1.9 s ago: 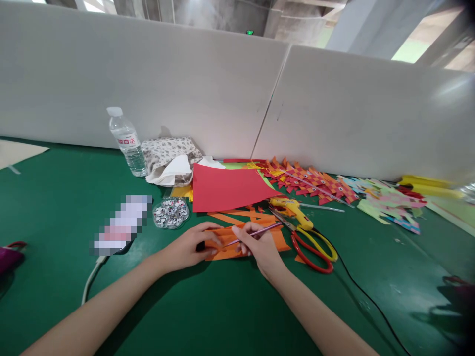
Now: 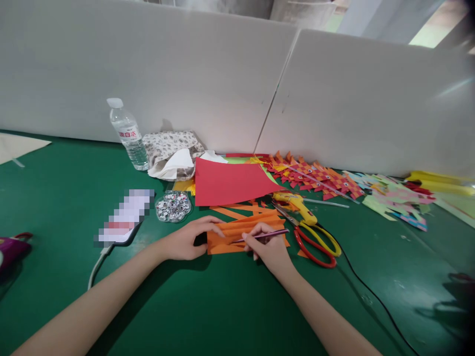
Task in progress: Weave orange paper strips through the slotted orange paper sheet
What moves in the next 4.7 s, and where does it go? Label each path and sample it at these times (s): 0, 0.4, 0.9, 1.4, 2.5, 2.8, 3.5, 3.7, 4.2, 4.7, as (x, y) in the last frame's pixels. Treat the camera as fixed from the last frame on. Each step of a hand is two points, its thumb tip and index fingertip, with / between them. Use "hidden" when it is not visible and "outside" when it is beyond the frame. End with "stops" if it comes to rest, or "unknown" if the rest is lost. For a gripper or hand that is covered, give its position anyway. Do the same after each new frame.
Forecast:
pleated orange paper sheet: (246, 234) (244, 235) (244, 231) (246, 222) (244, 218) (243, 224) (242, 226) (243, 227) (245, 222) (246, 219)
purple metal tweezers: (260, 236) (284, 240) (301, 233) (301, 232) (303, 234) (303, 237) (303, 236) (307, 232) (308, 234) (314, 232)
left hand: (202, 245)/(225, 240) (217, 242)/(224, 226) (215, 232)/(195, 240) (211, 219)/(201, 225) (214, 215)/(199, 218) (219, 231)/(205, 215) (218, 240)/(215, 213) (218, 238)/(214, 214) (221, 226)/(212, 208) (215, 217)/(206, 194)
right hand: (242, 233)/(252, 240) (268, 235)/(272, 239) (277, 227)/(285, 217) (279, 231)/(287, 216) (276, 232)/(287, 217) (274, 231)/(286, 217) (281, 235)/(291, 215) (283, 234)/(297, 213) (280, 227)/(294, 214) (286, 223)/(307, 213)

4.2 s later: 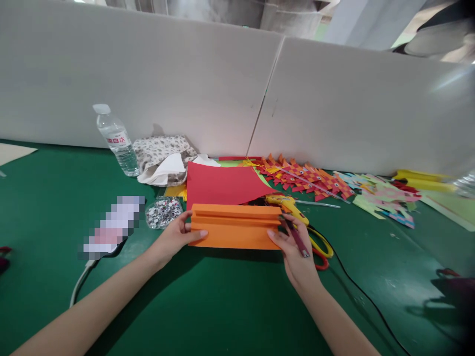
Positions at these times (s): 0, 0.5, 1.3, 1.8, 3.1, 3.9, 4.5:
pleated orange paper sheet: (235, 226) (236, 224) (235, 232) (238, 230) (239, 230) (237, 229) (242, 238)
purple metal tweezers: (297, 236) (302, 235) (295, 234) (302, 231) (305, 233) (280, 245) (232, 259)
left hand: (210, 232)/(202, 214) (205, 222)/(196, 199) (213, 244)/(217, 237) (213, 244)/(217, 235) (213, 242)/(213, 228) (210, 237)/(213, 234) (217, 249)/(221, 247)
right hand: (270, 230)/(284, 217) (276, 226)/(296, 215) (269, 237)/(284, 216) (275, 232)/(289, 212) (279, 227)/(290, 216) (266, 233)/(268, 226) (235, 251)/(221, 256)

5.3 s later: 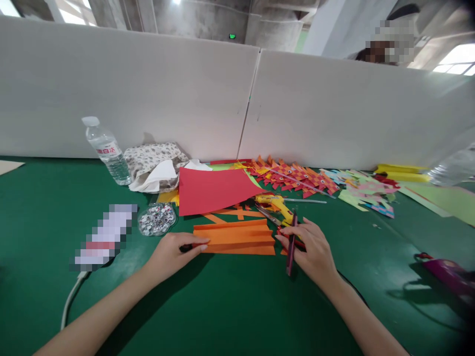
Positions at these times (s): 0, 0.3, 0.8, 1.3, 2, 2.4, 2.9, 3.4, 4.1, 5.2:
pleated orange paper sheet: (234, 237) (229, 240) (229, 239) (229, 235) (212, 200) (232, 239) (231, 237) (230, 233) stops
purple metal tweezers: (292, 243) (262, 249) (266, 254) (273, 270) (273, 244) (302, 249) (283, 249) (290, 256) (283, 235) (242, 241)
left hand: (204, 245)/(209, 242) (206, 248)/(203, 241) (201, 254)/(194, 253) (202, 242)/(197, 243) (187, 223)/(177, 225) (204, 253)/(205, 252) (203, 252)/(203, 249) stops
right hand: (282, 236)/(282, 235) (258, 243)/(255, 247) (254, 246)/(256, 246) (258, 258)/(252, 256) (260, 233)/(261, 233) (288, 232)/(287, 228) (265, 235)/(260, 235) (273, 236)/(261, 233) (262, 231)/(272, 224) (222, 239)/(230, 245)

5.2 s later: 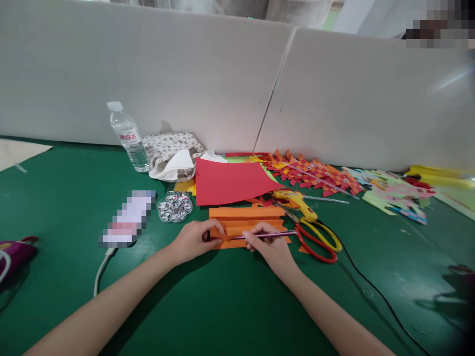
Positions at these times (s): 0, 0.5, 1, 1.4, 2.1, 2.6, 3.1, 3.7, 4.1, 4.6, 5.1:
purple metal tweezers: (264, 235) (250, 235) (289, 231) (310, 229) (287, 231) (256, 233) (306, 232) (335, 231) (276, 235) (258, 235) (311, 230)
right hand: (243, 232)/(250, 239) (234, 234)/(244, 239) (270, 232)/(279, 236) (287, 230)/(297, 234) (268, 228)/(276, 235) (242, 231)/(250, 236) (288, 231)/(296, 236) (314, 228)/(322, 235) (259, 230)/(266, 239) (243, 232)/(250, 238) (294, 228)/(301, 235)

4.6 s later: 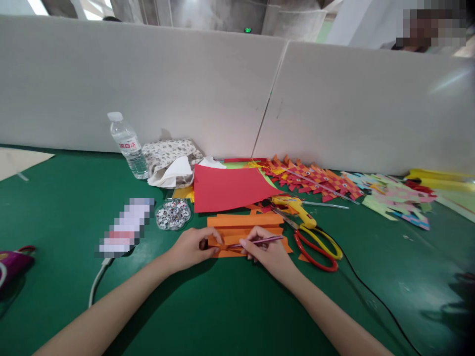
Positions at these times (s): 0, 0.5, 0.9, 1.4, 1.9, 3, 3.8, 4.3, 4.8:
purple metal tweezers: (255, 242) (308, 238) (329, 236) (274, 243) (256, 242) (322, 237) (300, 241) (252, 245) (254, 242)
right hand: (240, 239)/(248, 245) (291, 236)/(299, 242) (306, 233)/(315, 241) (257, 239)/(265, 247) (241, 240)/(250, 247) (301, 234)/(309, 242) (282, 238)/(287, 243) (243, 239)/(245, 246) (245, 239)/(247, 246)

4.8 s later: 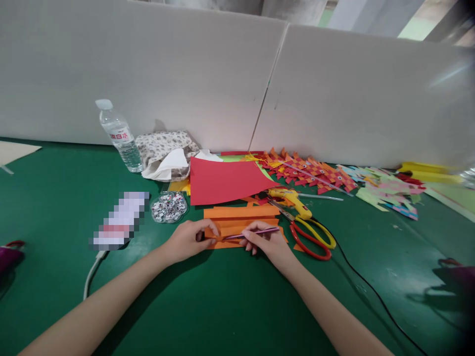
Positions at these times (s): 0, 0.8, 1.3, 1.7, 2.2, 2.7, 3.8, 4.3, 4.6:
purple metal tweezers: (252, 233) (301, 228) (326, 225) (266, 236) (247, 238) (245, 239) (262, 237) (272, 237) (258, 238)
right hand: (243, 231)/(245, 237) (291, 225)/(293, 230) (313, 222)/(316, 227) (256, 233)/(259, 239) (238, 234)/(240, 240) (235, 235)/(238, 241) (252, 233)/(256, 239) (258, 233)/(262, 239) (243, 235)/(252, 242)

